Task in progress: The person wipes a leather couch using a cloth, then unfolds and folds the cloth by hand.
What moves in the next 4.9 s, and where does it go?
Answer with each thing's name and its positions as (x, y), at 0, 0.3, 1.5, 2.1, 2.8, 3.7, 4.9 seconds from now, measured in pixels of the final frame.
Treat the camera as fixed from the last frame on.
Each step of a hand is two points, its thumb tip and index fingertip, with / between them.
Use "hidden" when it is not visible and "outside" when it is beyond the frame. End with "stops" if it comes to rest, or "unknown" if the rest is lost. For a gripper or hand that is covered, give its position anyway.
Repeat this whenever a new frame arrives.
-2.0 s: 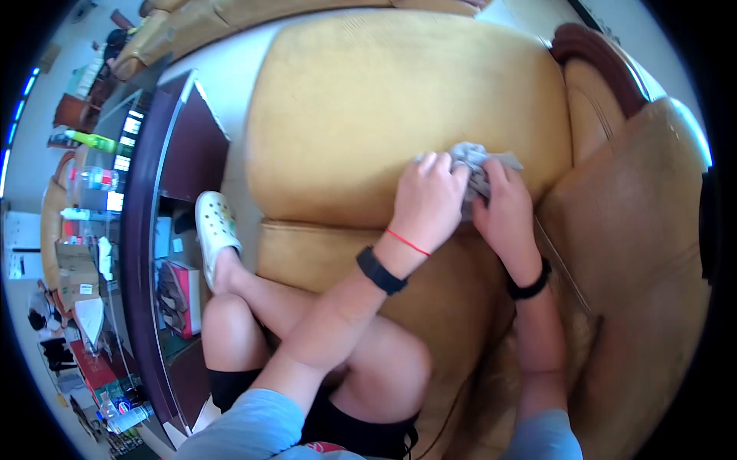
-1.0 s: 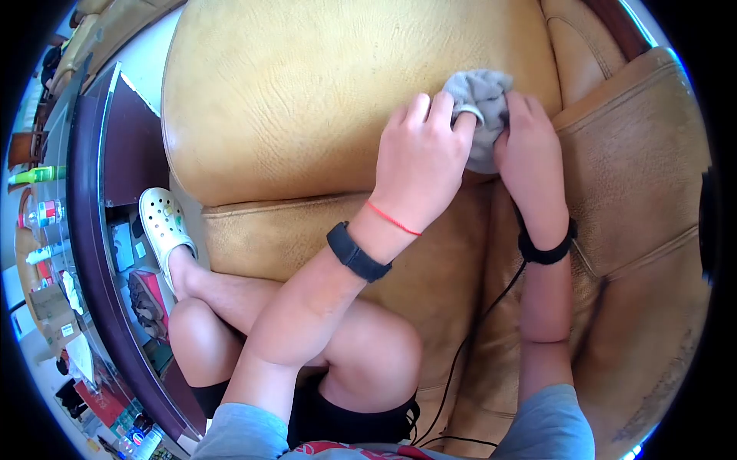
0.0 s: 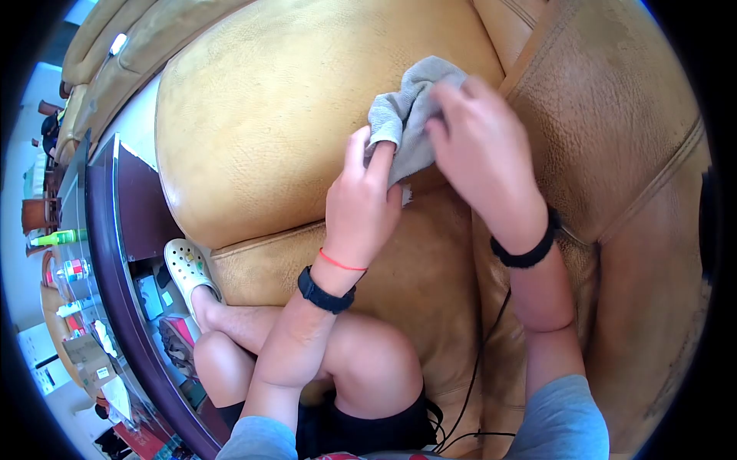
gray cloth: (412, 113) (426, 95) (425, 105) (419, 99) (402, 124) (371, 132) (373, 172)
left hand: (388, 179)/(393, 137) (396, 173)/(409, 134) (381, 170)/(396, 139) (387, 156)/(402, 126) (362, 188)/(378, 156) (333, 192)/(345, 153) (345, 202)/(345, 182)
right hand: (444, 120)/(446, 109) (435, 124)/(440, 103) (422, 133)/(428, 124) (422, 121)/(434, 110) (400, 158)/(407, 148) (365, 178)/(370, 167) (376, 188)/(389, 179)

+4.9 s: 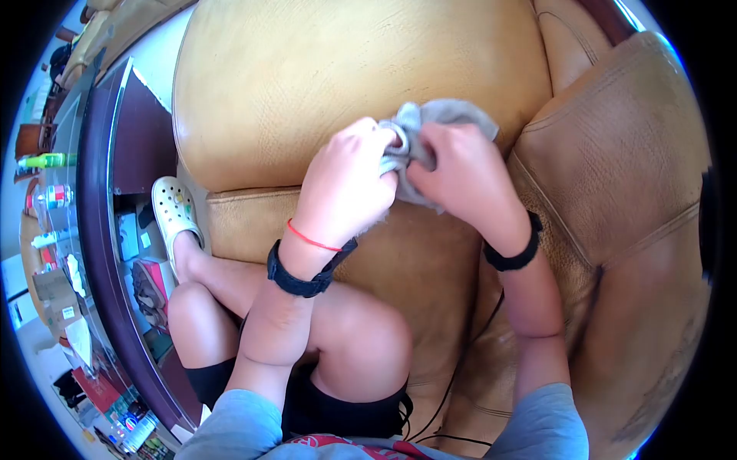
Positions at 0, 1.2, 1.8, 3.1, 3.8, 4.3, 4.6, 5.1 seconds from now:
gray cloth: (420, 144) (401, 115) (375, 107) (374, 110) (389, 98) (382, 111) (393, 136) (390, 103)
left hand: (387, 166)/(391, 146) (322, 89)/(312, 79) (255, 81)/(255, 68) (222, 86)/(242, 75) (255, 80)/(254, 75) (183, 117)/(204, 102) (198, 104)/(209, 93) (307, 87)/(264, 59)
right hand: (419, 160)/(433, 155) (494, 87)/(515, 105) (498, 84)/(505, 87) (525, 67)/(522, 61) (533, 58)/(529, 49) (595, 76)/(586, 68) (587, 81)/(575, 74) (490, 77)/(502, 47)

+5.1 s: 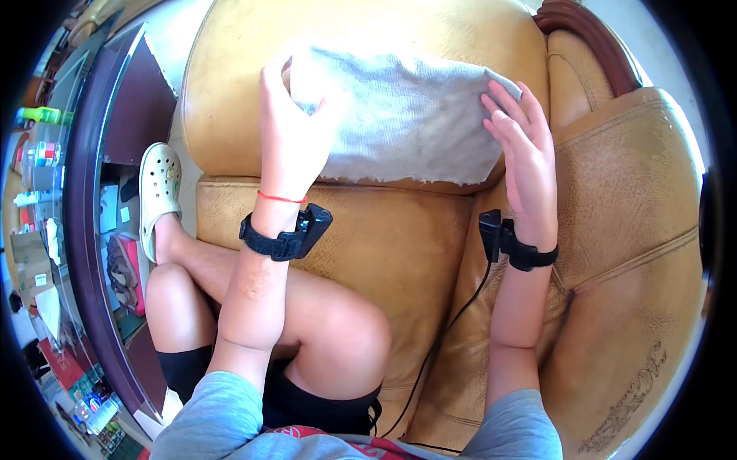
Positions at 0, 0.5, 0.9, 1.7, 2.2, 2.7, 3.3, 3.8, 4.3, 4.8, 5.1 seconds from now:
gray cloth: (405, 117) (408, 123) (412, 135) (419, 136) (429, 135) (404, 188) (405, 121) (402, 136) (380, 146) (391, 122) (390, 140)
left hand: (330, 88)/(294, 52) (358, 97)/(357, 58) (348, 98)/(347, 72) (361, 121)/(341, 117) (381, 162)/(367, 154) (388, 173)/(369, 174) (396, 119)/(392, 77) (396, 137)/(396, 129) (360, 150)/(352, 139) (379, 130)/(378, 102) (371, 139)/(374, 131)
right hand: (499, 110)/(512, 83) (460, 121)/(484, 82) (474, 120)/(495, 93) (496, 116)/(501, 114) (485, 137)/(492, 139) (460, 175)/(465, 174) (451, 126)/(474, 94) (440, 150)/(438, 135) (431, 152)/(432, 130) (434, 134)/(442, 111) (428, 157)/(426, 146)

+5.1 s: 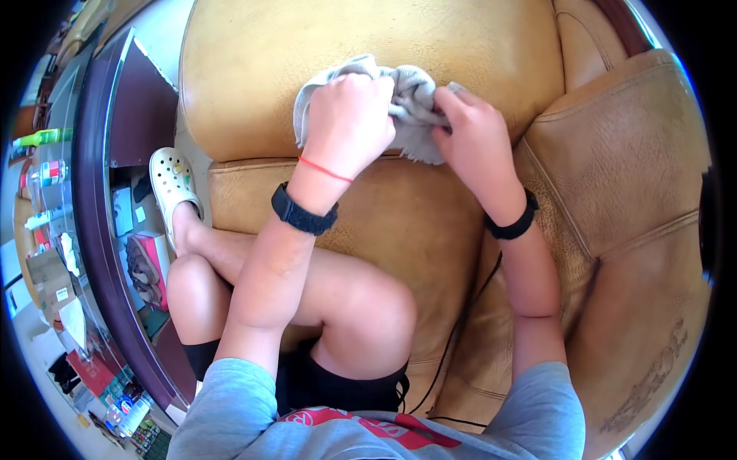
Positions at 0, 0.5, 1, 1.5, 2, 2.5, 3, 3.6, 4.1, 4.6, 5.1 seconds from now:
gray cloth: (401, 106) (397, 146) (418, 92) (408, 141) (411, 159) (411, 119) (385, 136) (416, 110) (404, 142) (406, 146) (398, 119)
left hand: (381, 107)/(383, 99) (373, 145)/(380, 139) (384, 96)/(396, 78) (383, 144)/(391, 140) (390, 158)/(395, 145) (394, 136)/(396, 124) (386, 157)/(383, 155) (412, 131)/(401, 119) (394, 159)/(387, 153) (400, 159)/(386, 146) (387, 127)/(373, 114)
right hand: (443, 122)/(440, 110) (420, 148)/(419, 144) (469, 99)/(469, 82) (436, 135)/(434, 134) (440, 150)/(435, 147) (446, 118)/(441, 111) (423, 145)/(424, 143) (451, 108)/(449, 101) (423, 139)/(421, 137) (427, 134)/(424, 132) (424, 122)/(425, 115)

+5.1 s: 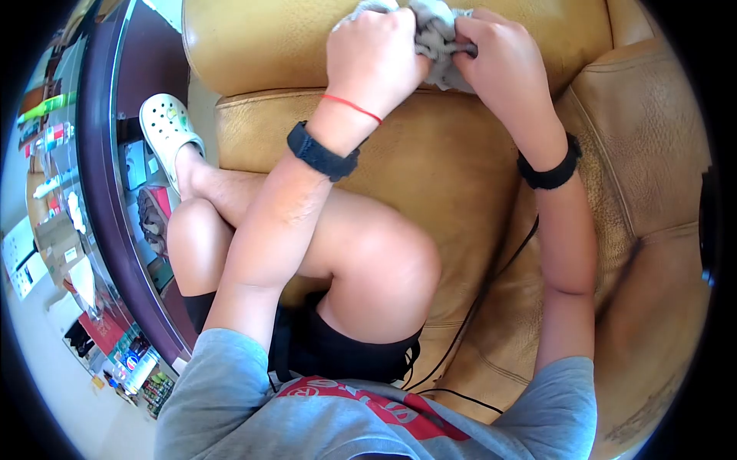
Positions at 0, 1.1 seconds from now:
gray cloth: (431, 41) (429, 97)
left hand: (418, 51)/(401, 36) (417, 107)/(411, 90)
right hand: (463, 47)/(464, 39) (456, 97)/(450, 93)

